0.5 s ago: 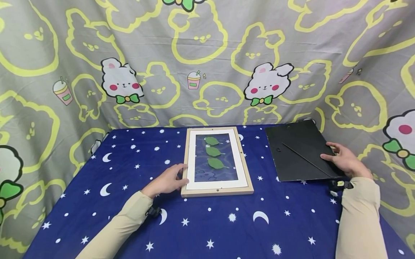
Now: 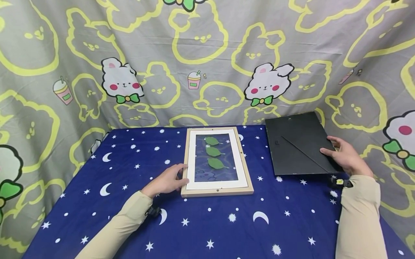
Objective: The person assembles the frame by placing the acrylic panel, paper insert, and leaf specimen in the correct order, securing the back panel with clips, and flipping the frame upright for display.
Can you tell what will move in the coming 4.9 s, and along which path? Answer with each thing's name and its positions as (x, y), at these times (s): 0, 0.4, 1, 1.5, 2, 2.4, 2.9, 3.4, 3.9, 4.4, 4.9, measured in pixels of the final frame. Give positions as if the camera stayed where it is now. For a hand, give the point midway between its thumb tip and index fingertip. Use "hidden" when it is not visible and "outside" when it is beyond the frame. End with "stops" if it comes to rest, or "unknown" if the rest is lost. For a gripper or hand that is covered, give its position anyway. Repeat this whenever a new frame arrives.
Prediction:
black frame back panel with stand: (300, 143) (298, 139) (290, 132) (280, 129) (271, 124) (254, 126) (231, 137) (223, 142) (219, 147) (217, 150) (216, 151)
left hand: (188, 174) (188, 174) (185, 166) (185, 161) (185, 156) (188, 157) (192, 160) (193, 162) (190, 164) (190, 167) (189, 169)
right hand: (328, 142) (328, 137) (319, 130) (309, 128) (300, 124) (282, 127) (259, 136) (248, 143) (244, 151) (242, 156) (241, 157)

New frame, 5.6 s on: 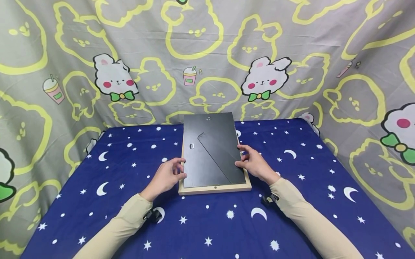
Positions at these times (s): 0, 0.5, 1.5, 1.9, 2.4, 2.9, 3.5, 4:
left hand: (186, 169) (187, 170) (187, 171) (187, 174) (187, 177) (186, 178) (190, 175) (190, 179)
right hand: (238, 155) (237, 157) (235, 161) (236, 161) (236, 163) (237, 163) (236, 161) (229, 134)

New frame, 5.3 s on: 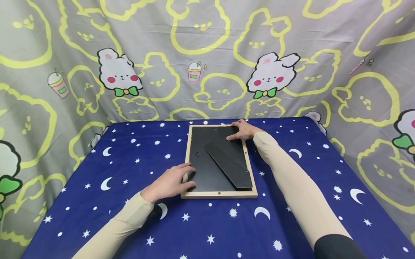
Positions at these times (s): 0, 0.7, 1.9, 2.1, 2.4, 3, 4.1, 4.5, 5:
left hand: (194, 177) (194, 147) (194, 148) unknown
right hand: (229, 132) (235, 134) (221, 131) (219, 131) (219, 131) (226, 128) (250, 173) (251, 183) (252, 176)

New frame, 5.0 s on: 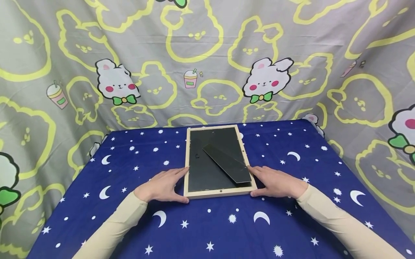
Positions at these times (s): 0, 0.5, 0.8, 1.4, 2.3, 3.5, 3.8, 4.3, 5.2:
left hand: (188, 184) (186, 160) (190, 152) (201, 166) stops
right hand: (249, 180) (254, 169) (244, 151) (239, 146) stops

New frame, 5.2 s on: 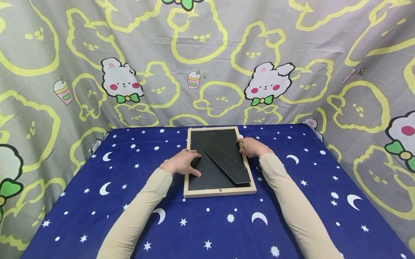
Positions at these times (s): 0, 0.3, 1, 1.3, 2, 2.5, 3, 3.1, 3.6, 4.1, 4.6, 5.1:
left hand: (201, 166) (201, 166) (201, 166) (197, 153) (189, 148) (191, 152) stops

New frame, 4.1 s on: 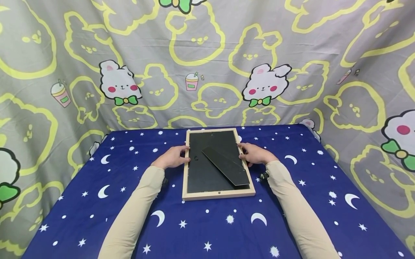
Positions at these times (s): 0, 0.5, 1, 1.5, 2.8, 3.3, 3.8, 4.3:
right hand: (238, 151) (239, 151) (239, 151) (238, 151) (238, 150) (239, 152) (245, 161) (246, 165)

